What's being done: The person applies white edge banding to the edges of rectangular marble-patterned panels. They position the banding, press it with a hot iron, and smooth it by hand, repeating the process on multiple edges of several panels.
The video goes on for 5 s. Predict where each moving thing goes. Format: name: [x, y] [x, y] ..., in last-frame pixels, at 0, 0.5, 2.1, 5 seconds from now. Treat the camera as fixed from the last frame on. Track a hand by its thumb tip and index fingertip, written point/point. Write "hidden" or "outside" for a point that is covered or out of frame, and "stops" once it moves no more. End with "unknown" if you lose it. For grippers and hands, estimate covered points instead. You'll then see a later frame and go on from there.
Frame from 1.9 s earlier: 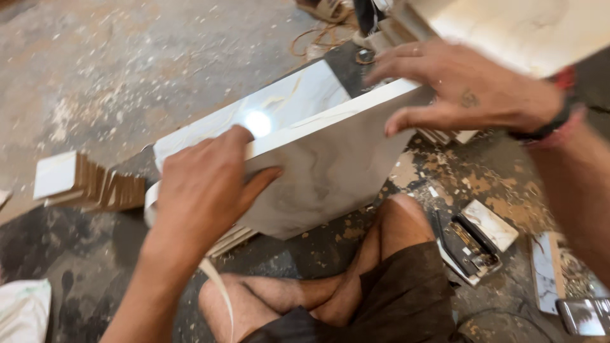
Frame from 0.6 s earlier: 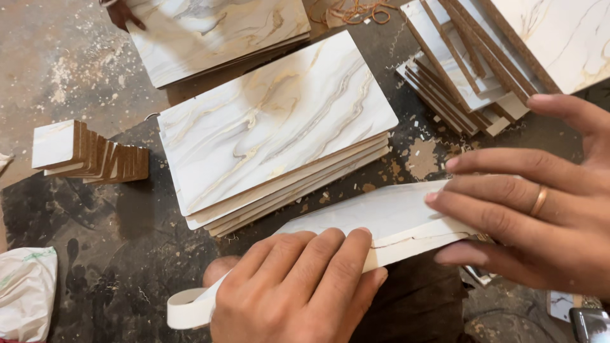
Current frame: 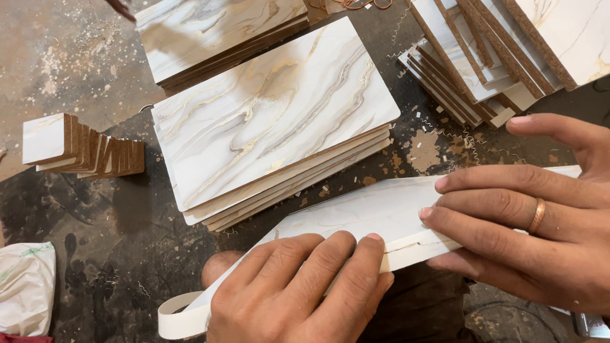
marble-patterned panel: [376, 217] [387, 217] [375, 191] hidden
long white edge banding strip: [181, 319] [180, 317] [156, 268] hidden
left hand: [386, 274]/[369, 238] [379, 267]/[365, 237] [322, 214]/[306, 185] unknown
right hand: [443, 266]/[431, 227] [455, 250]/[438, 199] [444, 180]/[436, 125] [482, 332]/[486, 333]

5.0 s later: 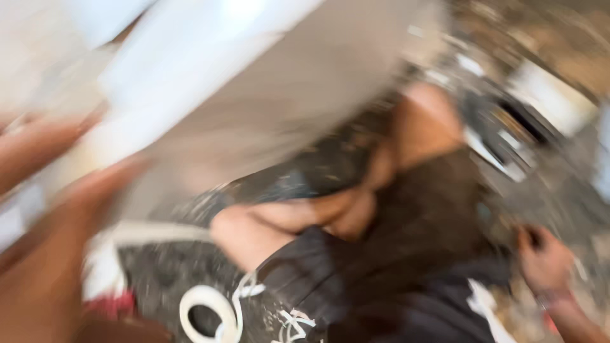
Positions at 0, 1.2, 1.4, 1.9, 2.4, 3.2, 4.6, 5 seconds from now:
marble-patterned panel: hidden [247, 117] [220, 132] [203, 155] [203, 155] [185, 167] [272, 97] [216, 133]
long white edge banding strip: hidden [87, 289] [98, 265] [123, 298] [129, 299] [134, 296] [180, 230] [154, 259]
old metal clothes iron: [505, 129] [505, 129] [505, 129] [505, 129] [505, 129] [505, 129] [503, 122] outside
right hand: [514, 224]/[519, 224] outside outside [245, 92]/[220, 36] [258, 78]/[223, 23] [198, 71]/[167, 40] [502, 93]/[510, 86] outside

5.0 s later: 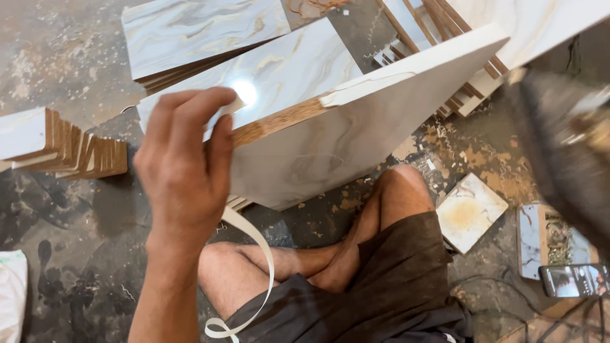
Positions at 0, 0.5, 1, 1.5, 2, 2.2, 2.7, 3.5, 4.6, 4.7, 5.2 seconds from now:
marble-patterned panel: [324, 143] [297, 156] [287, 156] [283, 155] [294, 155] [291, 155] [306, 154] [305, 147] [329, 139] [336, 128] [312, 144]
long white edge banding strip: [243, 224] [234, 236] [225, 236] [215, 239] [223, 236] [222, 240] [236, 229] [218, 244] [248, 210] [251, 209] [224, 235]
old metal clothes iron: [567, 143] [403, 78] [407, 76] [395, 77] [394, 78] [392, 76] [405, 71] [427, 98] [460, 213] stops
left hand: [227, 113]/[221, 101] [234, 102]/[227, 88] [230, 105]/[222, 86] [232, 132]/[206, 104] [237, 142]/[223, 127] [225, 125]/[210, 97] [271, 99]/[252, 66] [268, 96]/[247, 101] [241, 115]/[236, 110] [233, 106]/[230, 103] [268, 97]/[248, 98]
right hand: [547, 111]/[546, 104] outside/[428, 9] outside outside outside outside outside [403, 6]/outside [458, 175]/[460, 159] [482, 123]/[488, 110] [349, 108]/[338, 69]

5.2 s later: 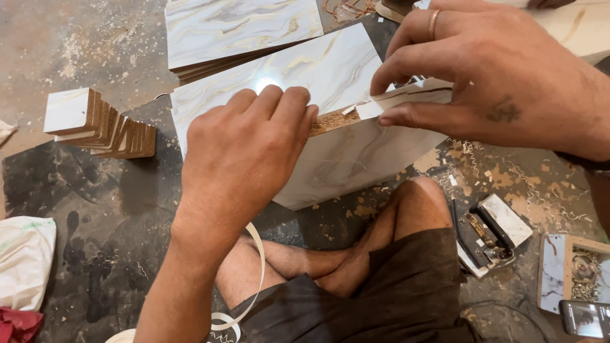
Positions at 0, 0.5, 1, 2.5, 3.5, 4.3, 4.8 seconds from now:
marble-patterned panel: [348, 157] [349, 150] [371, 140] [409, 148] [399, 142] [404, 136] [400, 139]
long white edge banding strip: [255, 236] [256, 236] [268, 232] [349, 113] [220, 175] stops
cracked white banding scrap: [386, 107] [403, 98] [483, 48] [454, 31] hidden hidden hidden
cracked white banding scrap: hidden hidden [478, 74] [440, 91] [512, 26] hidden hidden
left hand: [312, 108]/[292, 108] [313, 105]/[294, 106] [310, 111]/[296, 107] [375, 126]/[365, 79] [385, 117]/[374, 50] [380, 121]/[368, 60] [362, 114]/[343, 82]
right hand: [387, 127]/[382, 87] [412, 108]/[411, 86] [501, 38]/[486, 38] outside [481, 77]/[473, 62] outside [478, 103]/[466, 63]

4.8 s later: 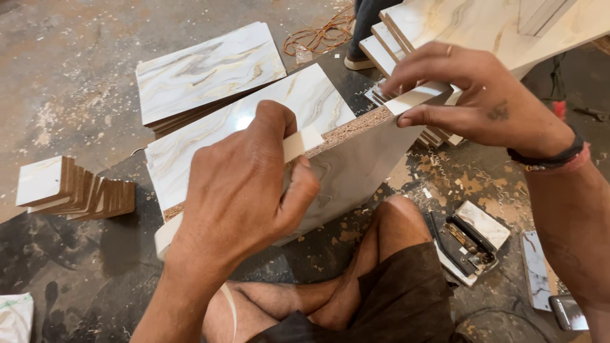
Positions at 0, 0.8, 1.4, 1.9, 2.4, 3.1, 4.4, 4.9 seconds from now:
marble-patterned panel: [343, 171] [344, 176] [345, 176] [333, 174] [308, 186] [354, 169] [366, 158] [365, 170]
long white edge banding strip: [167, 233] [183, 214] [184, 211] [167, 218] [178, 281] [179, 218] [204, 203] [197, 210]
left hand: [300, 157]/[281, 130] [362, 141]/[363, 108] [367, 135]/[370, 105] [320, 156]/[309, 129] [211, 213]/[205, 190] [359, 139]/[356, 123] [364, 130]/[347, 128] [365, 122]/[352, 118]
right hand: [408, 129]/[390, 97] [391, 125]/[379, 100] [394, 128]/[384, 96] [394, 124]/[385, 109] [405, 114]/[398, 104] [397, 126]/[389, 111] [449, 229]/[456, 222] [454, 216]/[451, 215]

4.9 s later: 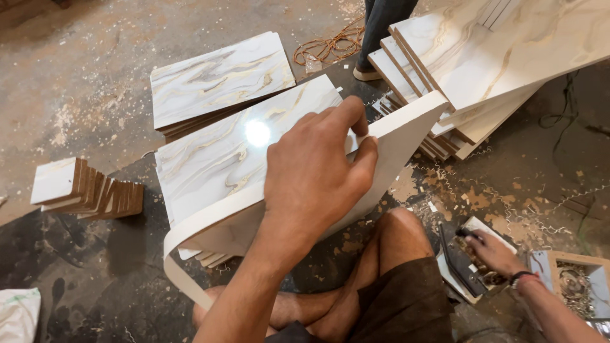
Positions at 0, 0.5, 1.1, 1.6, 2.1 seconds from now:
marble-patterned panel: [367, 186] [366, 199] [361, 207] [329, 200] [273, 228]
long white edge banding strip: [200, 219] [202, 222] [204, 224] [182, 232] [185, 337]
old metal clothes iron: [464, 262] [554, 156] [444, 122] [387, 143] [309, 175]
left hand: [369, 138]/[355, 133] [372, 140]/[361, 134] [375, 140]/[364, 130] [320, 168]/[314, 163] [231, 209]/[225, 205]
right hand: [460, 231]/[458, 230] [590, 89]/[564, 79] [422, 25]/[450, 44] [368, 39]/[391, 47] [308, 60]/[329, 63]

